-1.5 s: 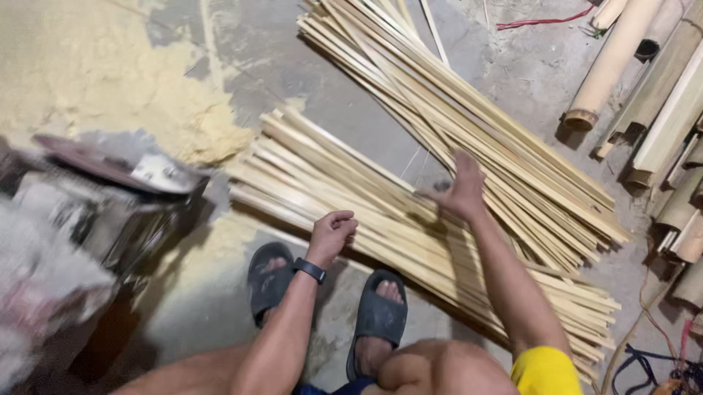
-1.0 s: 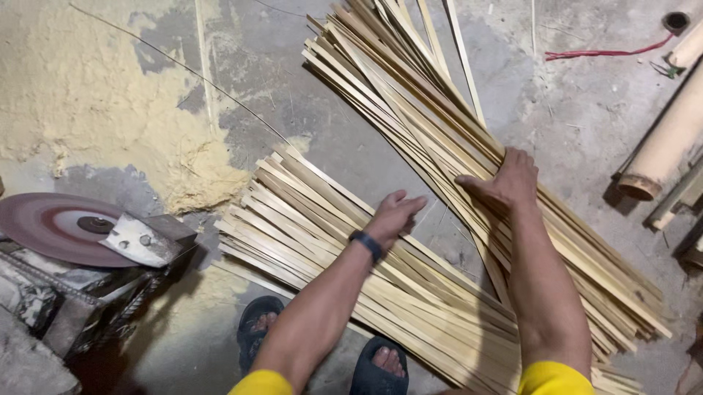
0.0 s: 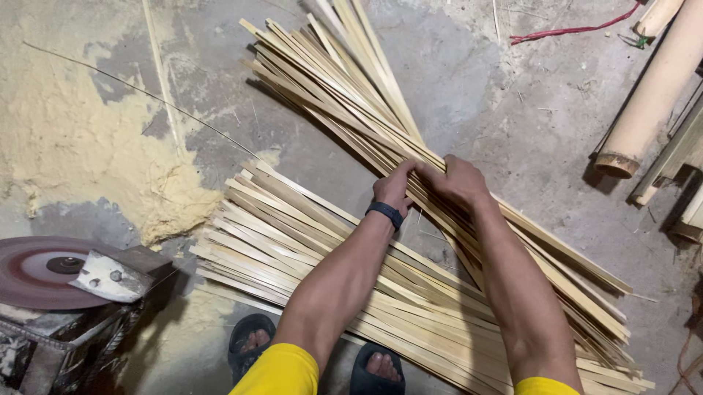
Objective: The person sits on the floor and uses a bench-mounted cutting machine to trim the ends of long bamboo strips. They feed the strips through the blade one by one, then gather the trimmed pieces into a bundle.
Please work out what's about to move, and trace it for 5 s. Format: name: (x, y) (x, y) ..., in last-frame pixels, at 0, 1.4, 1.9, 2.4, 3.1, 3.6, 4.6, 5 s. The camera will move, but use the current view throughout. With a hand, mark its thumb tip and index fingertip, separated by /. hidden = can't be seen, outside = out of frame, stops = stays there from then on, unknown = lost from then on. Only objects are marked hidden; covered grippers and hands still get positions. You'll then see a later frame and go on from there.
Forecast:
bundle of long bamboo strips: (431, 181) hidden (474, 85) (484, 35) (452, 126) (439, 164) (439, 137) (439, 137)
bundle of long bamboo strips: hidden hidden hidden hidden (153, 274) (252, 312) outside outside

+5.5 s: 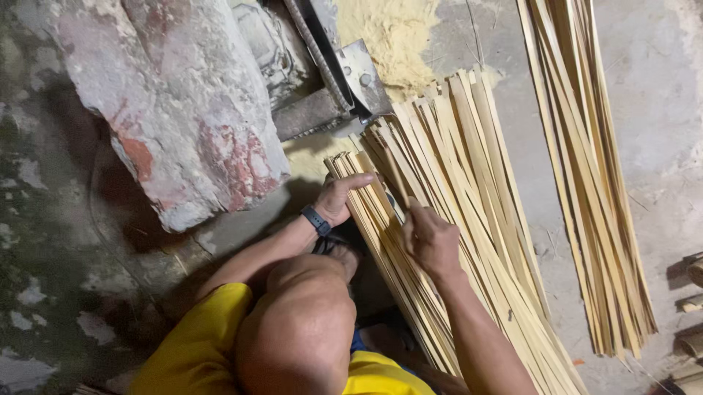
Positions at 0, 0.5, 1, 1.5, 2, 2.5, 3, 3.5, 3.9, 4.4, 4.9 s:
bundle of long bamboo strips: (406, 280) (394, 260) (393, 245) (395, 259) (394, 316) (396, 286) (417, 273) (417, 273) (411, 259) (403, 248) (394, 251)
large pile of bamboo strips: (483, 241) (483, 241) (483, 241) (483, 241) (483, 241) (483, 241) (489, 250) (500, 249) (495, 223) stops
single thin bamboo strip: (467, 291) (450, 250) (442, 225) (483, 264) (551, 361) (529, 288) (546, 262) (546, 262) hidden hidden hidden
left hand: (368, 179)/(373, 176) (353, 163)/(364, 162) (353, 165)/(359, 152) (355, 165)/(362, 149) (336, 200)/(348, 174) (345, 184)/(353, 165) (361, 177)/(368, 153) (371, 180)/(377, 153) (368, 173)/(383, 140) (361, 160)/(371, 155) (357, 158)/(365, 155)
right hand: (411, 211)/(406, 201) (395, 160)/(392, 147) (380, 151)/(383, 142) (431, 172)/(420, 161) (473, 229)/(463, 221) (441, 241)/(483, 199) (470, 232)/(517, 189) (467, 220)/(502, 196) (404, 206)/(405, 196) (396, 199)/(399, 196) (392, 200)/(395, 194)

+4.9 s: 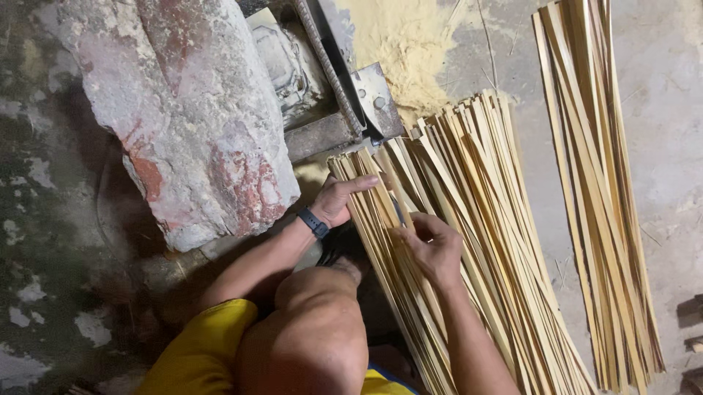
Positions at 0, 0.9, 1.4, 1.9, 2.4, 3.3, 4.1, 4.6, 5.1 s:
right hand: (402, 228)/(405, 221) (400, 180)/(398, 177) (408, 202)/(406, 190) (403, 190)/(402, 165) (396, 186)/(399, 171) (385, 176)/(388, 159) (413, 221)/(412, 208) (388, 166)/(387, 177) (401, 217)/(405, 200)

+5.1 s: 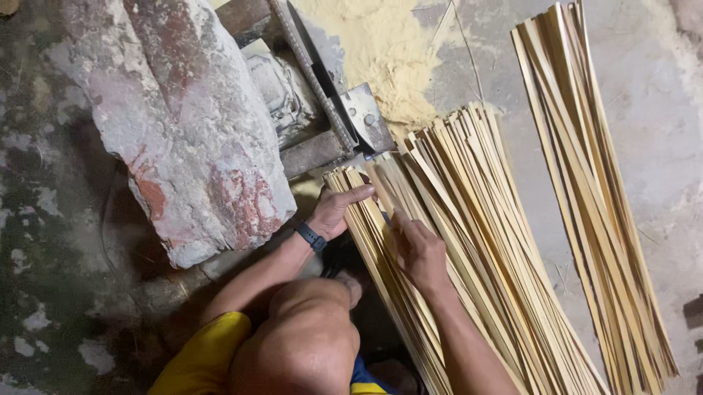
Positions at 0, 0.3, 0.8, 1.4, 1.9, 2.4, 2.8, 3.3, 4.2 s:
right hand: (397, 227)/(400, 210) (437, 223)/(425, 205) (378, 195)/(385, 164) (398, 214)/(398, 198) (405, 200)/(395, 180) (387, 235)/(392, 224) (398, 226)/(397, 220) (392, 195)/(389, 180) (391, 192)/(385, 176)

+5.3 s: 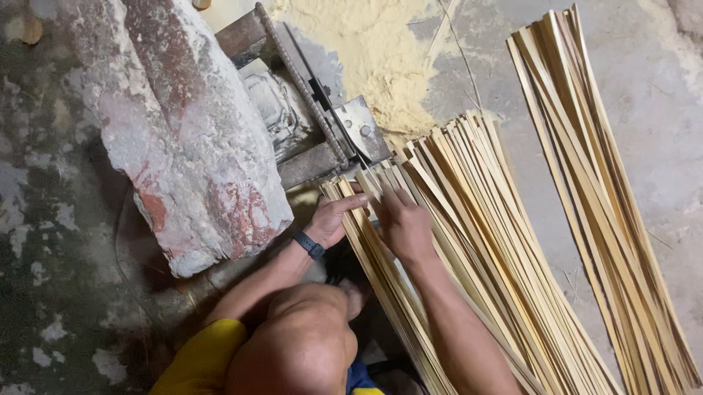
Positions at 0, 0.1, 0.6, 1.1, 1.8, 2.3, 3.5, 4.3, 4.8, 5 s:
single thin bamboo strip: hidden hidden hidden hidden hidden hidden hidden (446, 294) (522, 319) (592, 297)
right hand: (380, 203)/(384, 184) (394, 222)/(399, 202) (379, 204)/(382, 183) (396, 231)/(397, 216) (385, 205)/(383, 184) (387, 207)/(385, 193) (401, 220)/(397, 215) (384, 198)/(380, 184) (447, 220)/(434, 215) (538, 198)/(533, 181)

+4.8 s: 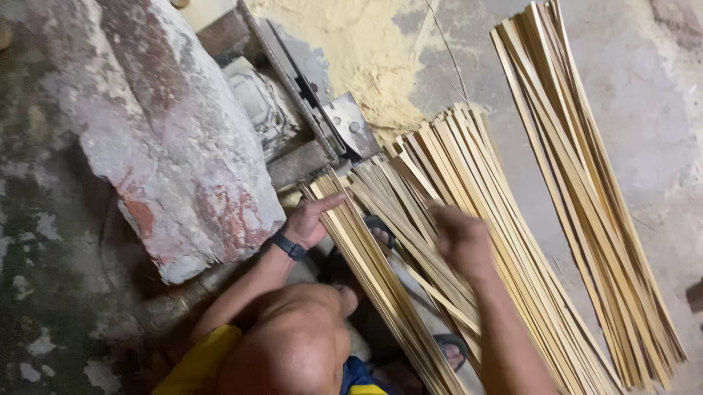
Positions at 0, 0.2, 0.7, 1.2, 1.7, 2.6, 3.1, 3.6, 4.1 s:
bundle of long bamboo strips: (384, 291) (393, 299) (395, 301) (390, 294) (387, 293) (390, 291) (388, 290) (393, 288) (395, 291)
single thin bamboo strip: (516, 307) (582, 282) hidden hidden hidden hidden hidden hidden hidden
left hand: (338, 196)/(351, 192) (343, 197)/(354, 192) (350, 192)/(357, 192) (354, 201)/(355, 189) (351, 192)/(352, 189) (352, 196)/(357, 192) (355, 204)/(355, 186) (346, 209)/(354, 182) (354, 200)/(358, 191)
right hand: (439, 214)/(425, 209) (527, 188)/(521, 171) (413, 227)/(415, 208) (387, 215)/(382, 192) (394, 221)/(389, 197) (396, 215)/(396, 198) (374, 207)/(370, 178) (383, 236)/(388, 221) (389, 236)/(387, 225)

